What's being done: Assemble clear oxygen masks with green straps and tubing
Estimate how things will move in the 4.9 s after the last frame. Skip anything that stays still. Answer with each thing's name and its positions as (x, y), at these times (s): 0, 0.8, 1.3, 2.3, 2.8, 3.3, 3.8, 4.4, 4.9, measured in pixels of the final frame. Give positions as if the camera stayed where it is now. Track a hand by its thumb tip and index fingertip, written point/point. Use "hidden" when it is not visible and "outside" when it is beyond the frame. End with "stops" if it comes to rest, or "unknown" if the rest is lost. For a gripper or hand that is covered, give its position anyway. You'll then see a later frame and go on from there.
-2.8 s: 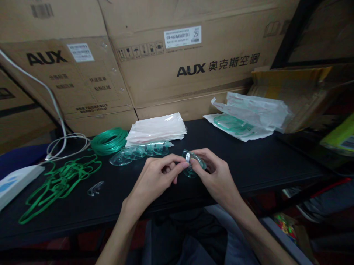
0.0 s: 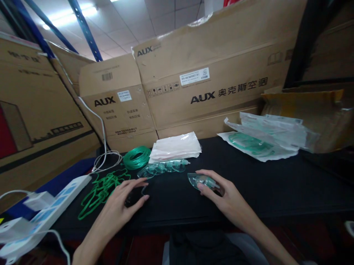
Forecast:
clear oxygen mask: (201, 182) (186, 159) (181, 164) stops
clear and white plastic pouch: (252, 146) (252, 146) (252, 146) (252, 146) (256, 142) (228, 141) (227, 147) (224, 148) (219, 138)
coil of green tubing: (249, 144) (249, 144) (249, 144) hidden hidden hidden (226, 145) (224, 147) (221, 139)
left hand: (146, 197)/(146, 181) (165, 167)/(166, 158) (172, 165)/(173, 160) (167, 161)/(167, 160) (226, 151)/(224, 158) (216, 139)/(229, 146) (215, 147)/(220, 142) (213, 144)/(219, 152) (212, 139)/(219, 144)
right hand: (199, 184)/(196, 175) (188, 162)/(185, 154) (183, 168)/(177, 159) (225, 138)/(217, 134) (239, 145)/(234, 145) (219, 144)/(219, 147) (245, 165)/(243, 170) (236, 161)/(234, 163) (239, 159)/(239, 154)

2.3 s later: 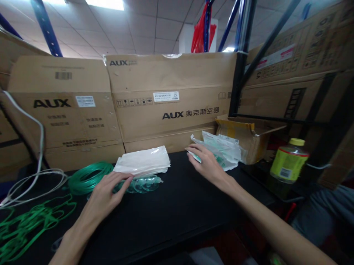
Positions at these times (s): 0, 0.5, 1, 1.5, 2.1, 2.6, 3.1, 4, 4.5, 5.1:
clear and white plastic pouch: (213, 158) (213, 158) (193, 157) (192, 162) (189, 163) (185, 155) (190, 150) (179, 162) (163, 162) (145, 161)
coil of green tubing: hidden hidden hidden (191, 161) (189, 163) (186, 155) (190, 145) (184, 163) (203, 172) (200, 173)
clear oxygen mask: hidden hidden hidden hidden hidden hidden (197, 160) (191, 173) (212, 172) (207, 170)
green elastic strap: hidden hidden hidden hidden hidden hidden (197, 161) (208, 173) (214, 178) (210, 178)
left hand: (131, 182)/(132, 180) (190, 167)/(188, 174) (183, 155)/(194, 162) (182, 163)/(187, 158) (181, 160)/(186, 167) (179, 156)/(185, 160) (180, 161)/(184, 161) (152, 148)/(160, 159) unknown
right hand: (189, 155)/(183, 151) (201, 160)/(198, 161) (185, 160)/(185, 163) (204, 179)/(204, 184) (198, 176)/(197, 177) (200, 174)/(201, 168) (208, 167)/(204, 164) (201, 172)/(201, 165) (217, 174)/(221, 166) (212, 172)/(217, 165)

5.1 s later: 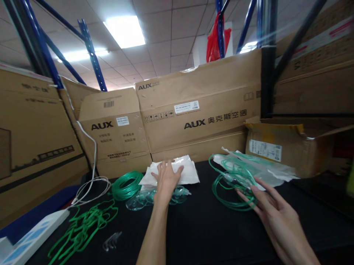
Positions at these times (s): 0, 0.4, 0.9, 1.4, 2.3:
coil of green tubing: (233, 185) (234, 186) (233, 188) (232, 188) (229, 206)
clear oxygen mask: (241, 183) (239, 183) (238, 184) (235, 183) (232, 196)
green elastic strap: (247, 193) (248, 192) (246, 193) (245, 195) (243, 212)
left hand: (178, 165)/(173, 162) (182, 167)/(171, 163) (194, 169)/(190, 165) (179, 165)/(174, 158) (174, 157)/(173, 154)
right hand: (249, 186)/(254, 177) (253, 185)/(252, 177) (252, 185)/(250, 177) (252, 186)/(249, 177) (248, 191)/(239, 184)

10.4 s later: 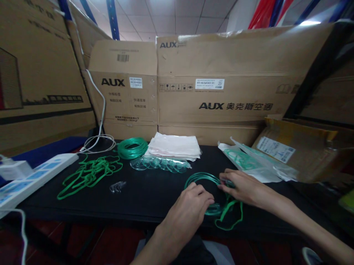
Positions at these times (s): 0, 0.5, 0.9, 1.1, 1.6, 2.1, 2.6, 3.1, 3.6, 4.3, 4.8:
coil of green tubing: (206, 193) (204, 198) (201, 204) (200, 206) (201, 207) (201, 204) (183, 167) (128, 137) (132, 144) (138, 145) (138, 145)
clear oxygen mask: (228, 183) (224, 190) (221, 193) (222, 194) (222, 193) (228, 191) (232, 194) (237, 197) (240, 199) (216, 190) (209, 182)
green elastic strap: (230, 215) (238, 235) (230, 236) (231, 235) (227, 233) (228, 226) (229, 221) (231, 217) (229, 220) (207, 228) (197, 214)
left hand: (213, 202)/(215, 204) (188, 188)/(186, 184) (180, 190)/(181, 188) (178, 193)/(181, 187) (179, 194)/(181, 189) (187, 186)/(186, 179) (165, 151)/(170, 146) (118, 133)/(116, 133) (126, 140)/(122, 137) (220, 199)/(215, 197) (207, 178)/(203, 186)
right hand: (222, 185)/(223, 187) (219, 190)/(220, 193) (214, 194)/(215, 198) (214, 195)/(216, 199) (211, 193)/(207, 186) (212, 190)/(212, 189) unknown

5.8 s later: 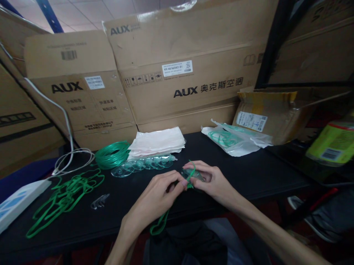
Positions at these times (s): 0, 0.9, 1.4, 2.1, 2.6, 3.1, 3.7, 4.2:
clear oxygen mask: (195, 175) (195, 173) (194, 171) (191, 176) (192, 174) (192, 176) (190, 177) (200, 167)
green elastic strap: (161, 221) (183, 179) (183, 184) (182, 189) (187, 196) (184, 191) (185, 197) (191, 227)
left hand: (186, 182)/(185, 194) (180, 187)/(178, 197) (191, 189)/(186, 180) (184, 184)/(184, 192) (186, 195)/(187, 201) (183, 186)/(185, 188) (183, 189)/(183, 197) (184, 205)/(186, 213)
right hand: (189, 182)/(183, 171) (190, 176)/(186, 164) (190, 173)/(185, 161) (189, 187)/(180, 167) (190, 184)/(182, 163) (189, 185)/(181, 165) (190, 186)/(180, 166) (194, 173)/(192, 158)

